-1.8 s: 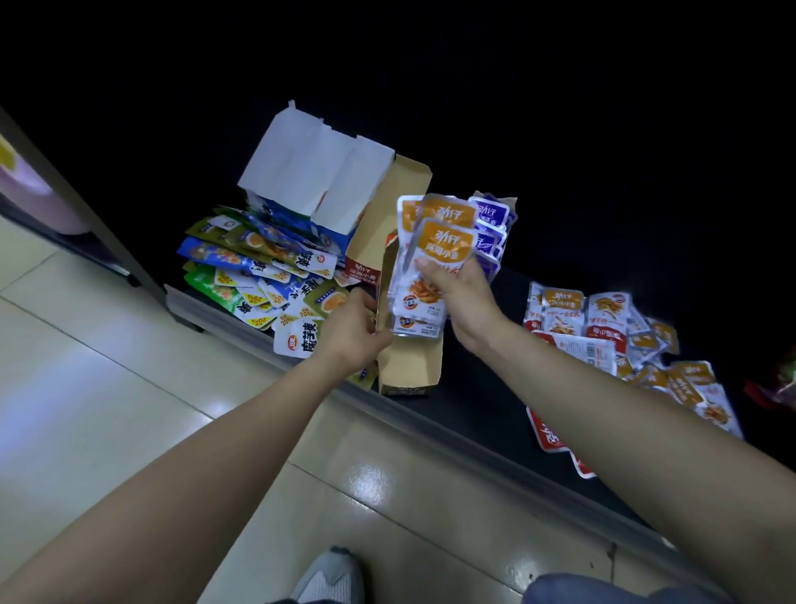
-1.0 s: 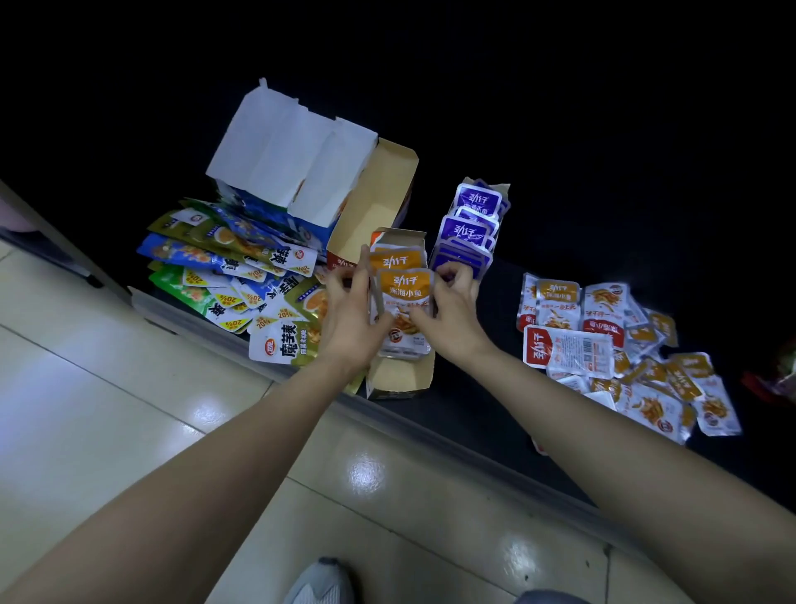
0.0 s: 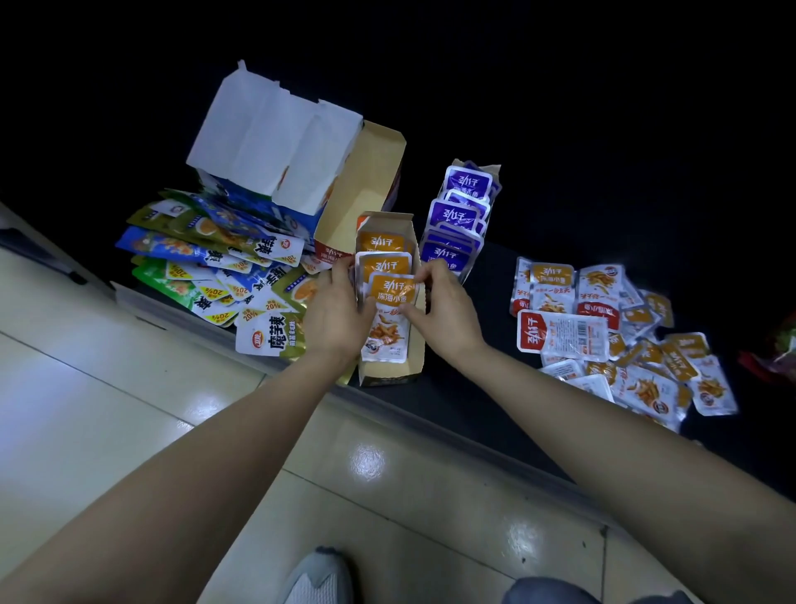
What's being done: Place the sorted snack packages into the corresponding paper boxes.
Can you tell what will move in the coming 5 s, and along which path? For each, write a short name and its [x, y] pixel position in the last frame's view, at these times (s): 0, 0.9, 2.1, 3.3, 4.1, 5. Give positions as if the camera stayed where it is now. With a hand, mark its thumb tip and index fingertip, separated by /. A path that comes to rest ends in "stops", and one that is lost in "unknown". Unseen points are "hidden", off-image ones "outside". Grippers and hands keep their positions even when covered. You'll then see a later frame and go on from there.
stack of orange snack packets: hidden hidden [655, 431] [566, 370] [568, 408] [575, 373]
left hand: [371, 294]/[350, 263] [560, 387]/[574, 372] [623, 392]/[613, 390] [565, 369]/[548, 353] [590, 380]/[580, 379] [571, 370]/[552, 356]
right hand: [400, 302]/[418, 283] [612, 371]/[609, 359] [708, 415]/[737, 384] [589, 416]/[610, 416] [603, 403]/[607, 380] [694, 412]/[727, 427]

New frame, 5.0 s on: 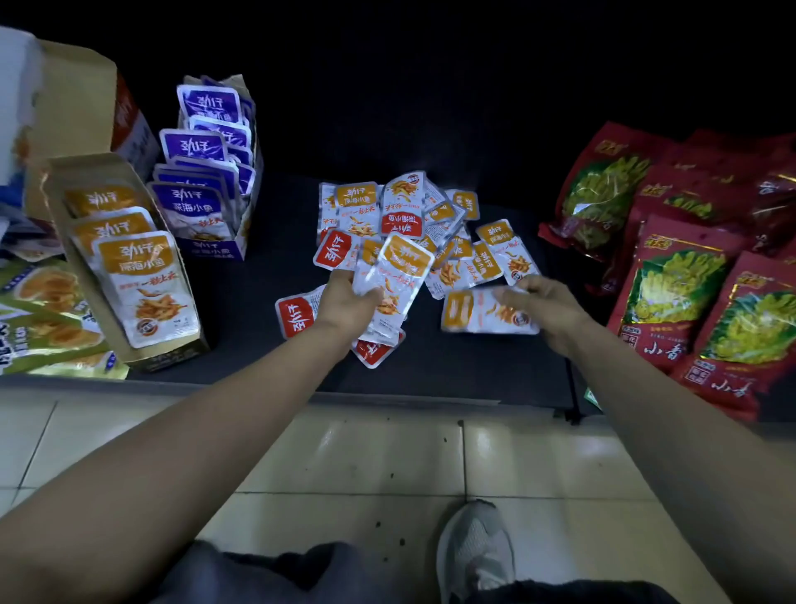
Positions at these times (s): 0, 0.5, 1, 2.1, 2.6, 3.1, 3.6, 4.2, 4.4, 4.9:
stack of orange snack packets: [388, 289] [401, 282] [377, 280] [355, 302] [165, 258] [140, 258] [134, 257] [147, 291] [152, 292] [147, 298]
left hand: [380, 287]/[366, 278] [379, 268]/[404, 275] [369, 268]/[354, 271] [366, 289]/[345, 277] [164, 247]/[158, 233] [146, 278]/[30, 229] [133, 290]/[51, 241] [149, 312]/[32, 249] [115, 286]/[40, 225] [400, 292]/[415, 260]
right hand: [494, 292]/[517, 297] [411, 285]/[421, 288] [450, 303]/[446, 292] [378, 296]/[374, 245] [172, 251]/[171, 225] [140, 269]/[146, 235] [168, 280]/[187, 283] [163, 301]/[178, 263] [180, 291]/[184, 253] [470, 272]/[476, 249]

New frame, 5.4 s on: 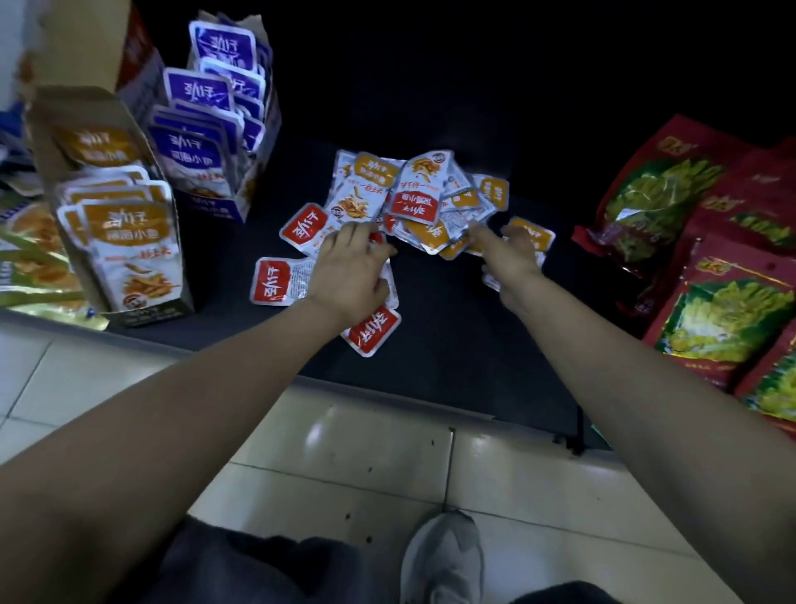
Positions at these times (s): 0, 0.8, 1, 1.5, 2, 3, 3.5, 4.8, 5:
stack of orange snack packets: hidden [459, 273] [452, 299] [441, 269] [375, 282] [323, 259] [302, 256] [310, 270] [323, 266]
left hand: [386, 275]/[393, 239] [381, 261]/[388, 250] [389, 285]/[407, 261] [363, 294]/[380, 270] [345, 253]/[350, 200] [313, 261]/[314, 239] [300, 241]/[294, 230] [311, 251]/[307, 239] [308, 237]/[317, 231]
right hand: [469, 221]/[499, 229] [475, 275]/[476, 274] [464, 299]/[464, 295] [435, 295]/[455, 259] [382, 274]/[379, 267] [416, 244]/[417, 249] [379, 291]/[427, 260] [447, 240]/[447, 219] [381, 249]/[372, 220]

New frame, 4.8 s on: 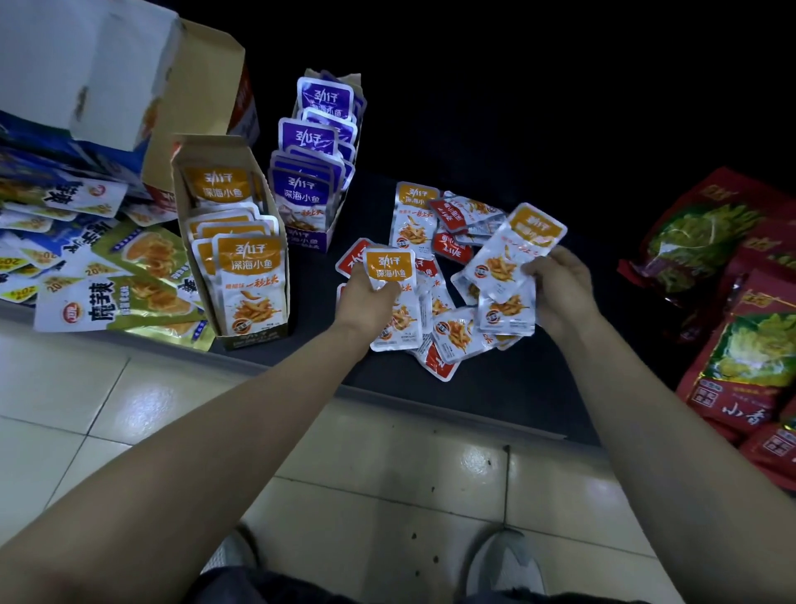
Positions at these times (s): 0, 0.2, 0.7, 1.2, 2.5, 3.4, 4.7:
stack of orange snack packets: [393, 298] [408, 294] [405, 286] [399, 292] [339, 275] [281, 253] [232, 260]
left hand: [395, 281]/[391, 269] [398, 268]/[402, 263] [401, 273]/[387, 257] [407, 284]/[389, 262] [299, 241]/[315, 253] [212, 273]/[208, 228] [169, 258]/[193, 214]
right hand: [520, 272]/[521, 254] [464, 280]/[457, 254] [415, 283]/[408, 276] [424, 300]/[433, 275] [317, 288]/[322, 265] [244, 266]/[288, 242] [204, 299]/[255, 247]

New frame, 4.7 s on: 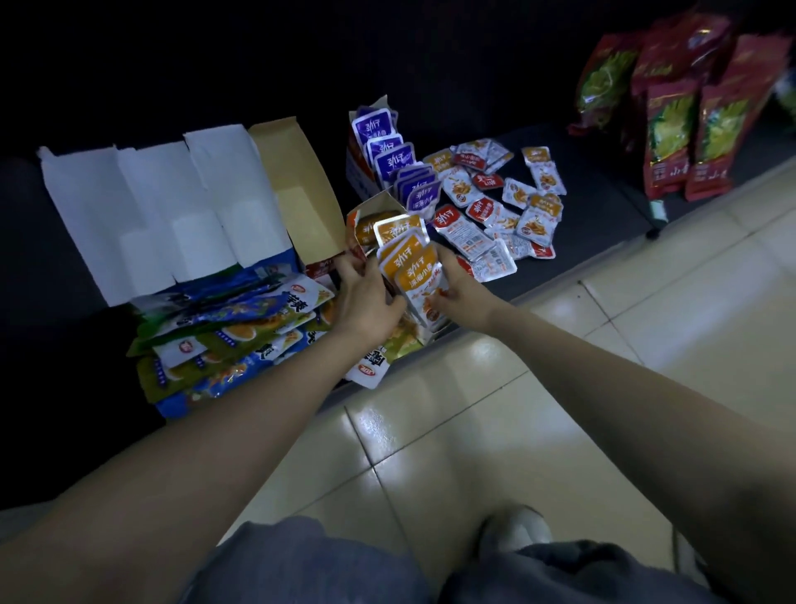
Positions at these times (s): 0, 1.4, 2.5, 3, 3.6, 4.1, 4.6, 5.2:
stack of orange snack packets: [412, 271] [433, 281] [449, 299] stops
orange snack packet: [539, 220] [539, 220] [539, 220] [526, 234] [509, 261] [496, 229] [473, 230] [477, 228]
orange snack packet: [525, 196] [525, 196] [525, 196] [525, 196] [525, 196] [525, 196] [530, 202] [530, 214]
left hand: [402, 289]/[382, 255] [441, 280]/[415, 235] [493, 259]/[486, 239] [492, 260]/[477, 249] [491, 258]/[476, 253] [507, 223]/[478, 195] [476, 216]/[469, 213] [479, 214]/[473, 206]
right hand: [432, 300]/[428, 250] [461, 273]/[456, 264] [520, 253]/[517, 240] [525, 254]/[535, 231] [508, 263]/[533, 233] [521, 233]/[525, 226] [523, 228]/[534, 208] [535, 224]/[546, 228]

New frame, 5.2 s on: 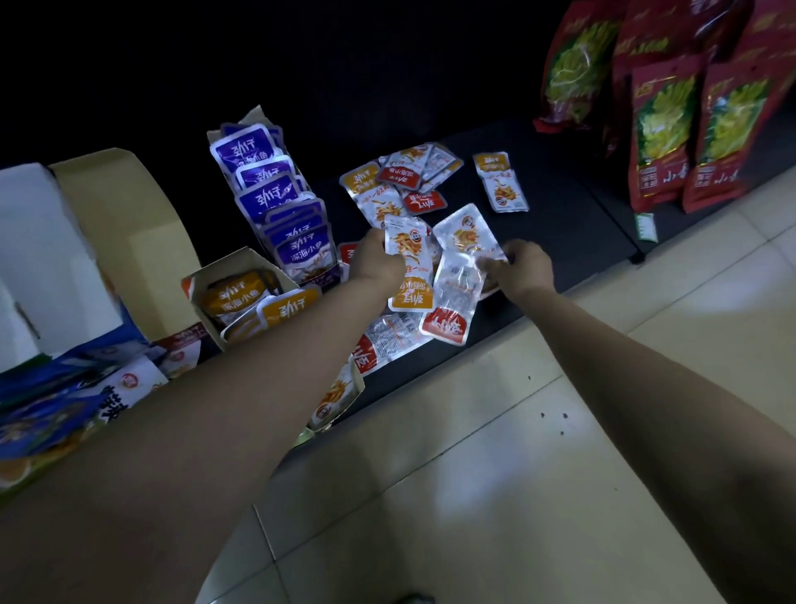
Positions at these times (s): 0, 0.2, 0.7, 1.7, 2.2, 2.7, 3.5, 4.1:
orange snack packet: [409, 263] [413, 264] [400, 256] [300, 274] [399, 233] [339, 322] [299, 373] [284, 363]
orange snack packet: [473, 245] [479, 233] [489, 254] [366, 273] [400, 226] [335, 304] [321, 353] [307, 362]
red snack packet: [453, 298] [462, 290] [449, 321] stops
left hand: [397, 255]/[394, 241] [400, 254]/[397, 240] [388, 243]/[392, 232] [325, 276]/[331, 251] [373, 234]/[372, 245] [286, 352]/[294, 338] [308, 403]/[282, 386] [304, 399]/[271, 383]
right hand: [477, 259]/[492, 263] [501, 245]/[505, 253] [516, 246]/[513, 254] [371, 281]/[382, 262] [398, 236]/[394, 221] [338, 321]/[327, 275] [306, 381]/[319, 326] [328, 375]/[323, 309]

